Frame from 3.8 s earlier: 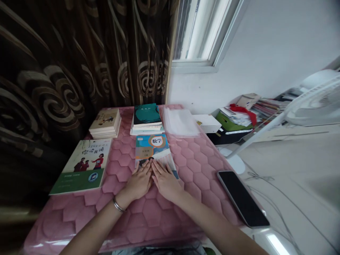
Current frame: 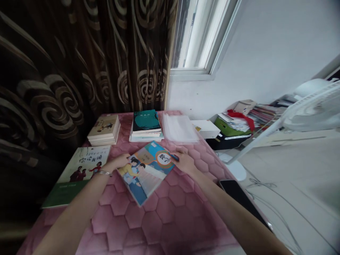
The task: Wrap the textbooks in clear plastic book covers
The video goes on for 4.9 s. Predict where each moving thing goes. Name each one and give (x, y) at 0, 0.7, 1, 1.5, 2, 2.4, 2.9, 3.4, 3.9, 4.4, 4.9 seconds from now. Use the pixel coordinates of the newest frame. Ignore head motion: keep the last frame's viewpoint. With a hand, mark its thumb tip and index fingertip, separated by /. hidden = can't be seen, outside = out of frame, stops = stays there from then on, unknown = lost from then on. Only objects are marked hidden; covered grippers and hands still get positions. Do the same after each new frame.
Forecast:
blue math textbook: (147, 170) (154, 160) stops
left hand: (129, 162)/(130, 162) (139, 148)/(137, 141) (137, 157)/(142, 151) (120, 174)/(127, 169) unknown
right hand: (171, 158)/(169, 155) (177, 163)/(172, 159) (177, 163)/(172, 159) (177, 164)/(173, 160) (181, 165)/(178, 166) (180, 167)/(177, 166) (181, 171)/(178, 171) (168, 176)/(165, 174) (153, 177)/(153, 179) (181, 173)/(177, 176) (183, 173)/(179, 177)

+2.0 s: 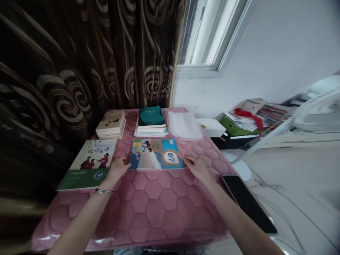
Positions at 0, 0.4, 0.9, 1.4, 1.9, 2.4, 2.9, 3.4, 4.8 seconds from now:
blue math textbook: (156, 154) (156, 154) (156, 154) (156, 153) (156, 152) (156, 154) (156, 153) (156, 152) (161, 165)
right hand: (184, 159)/(181, 159) (184, 161)/(181, 160) (185, 164)/(181, 164) (172, 168)/(169, 166) (157, 169)/(157, 171) (184, 166)/(180, 169) (186, 166)/(182, 169) (183, 166)/(183, 168) unknown

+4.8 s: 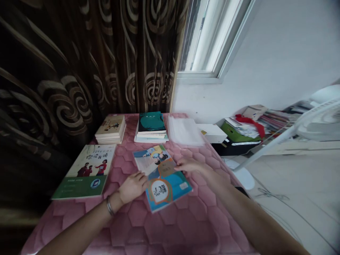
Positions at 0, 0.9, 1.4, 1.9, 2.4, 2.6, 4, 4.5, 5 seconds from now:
blue math textbook: (160, 174) (155, 165) (156, 165) (156, 165) (156, 164) (156, 165) (156, 164) (151, 173) (154, 159)
left hand: (146, 182)/(148, 182) (132, 174)/(142, 171) (138, 181)/(140, 174) (145, 194)/(149, 190) (147, 191)/(151, 191) (144, 192)/(148, 193) (137, 174)/(134, 172) (129, 165)/(134, 162) (140, 145)/(147, 144)

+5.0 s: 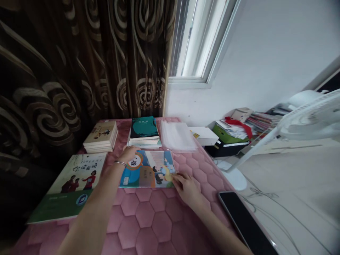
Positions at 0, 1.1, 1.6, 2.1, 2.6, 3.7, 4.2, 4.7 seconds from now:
blue math textbook: (147, 168) (147, 168) (146, 168) (147, 168) (147, 169) (146, 183) (145, 183) (147, 157)
left hand: (133, 154)/(140, 151) (144, 187)/(147, 186) (129, 188)/(130, 189) (118, 189)/(126, 190) (123, 193)/(130, 189) (122, 191)/(129, 189) (122, 174)/(127, 170) (124, 161)/(124, 159)
right hand: (175, 179)/(171, 177) (151, 187)/(150, 186) (167, 183)/(165, 185) (177, 182)/(173, 184) (169, 172)/(164, 172) unknown

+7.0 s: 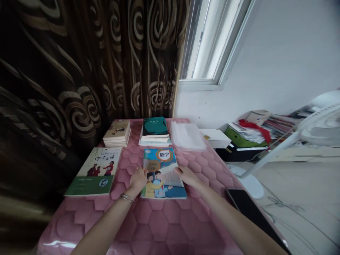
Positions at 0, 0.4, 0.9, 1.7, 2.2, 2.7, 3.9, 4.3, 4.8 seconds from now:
blue math textbook: (161, 171) (131, 168) (102, 173) (102, 173) (100, 173) (101, 173) (99, 171) (98, 171) (97, 170)
right hand: (173, 169)/(173, 172) (147, 163)/(146, 167) (115, 167)/(116, 169) (118, 168)/(121, 165) (117, 168)/(119, 164) (116, 169)/(119, 164) (99, 198)/(100, 183) (98, 199)/(99, 183) (157, 185)/(153, 176)

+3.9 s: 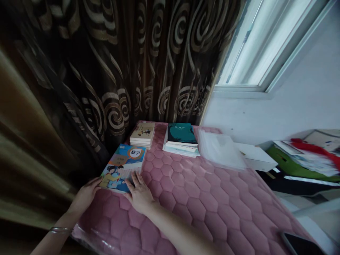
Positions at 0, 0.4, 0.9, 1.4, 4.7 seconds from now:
left hand: (98, 186)/(103, 180) (98, 186)/(103, 180) (164, 187)/(169, 178) (174, 176)/(175, 171) (147, 171)/(151, 167)
right hand: (124, 194)/(125, 179) (124, 195)/(125, 179) (184, 196)/(179, 185) (210, 173)/(203, 170) (235, 195)/(229, 188)

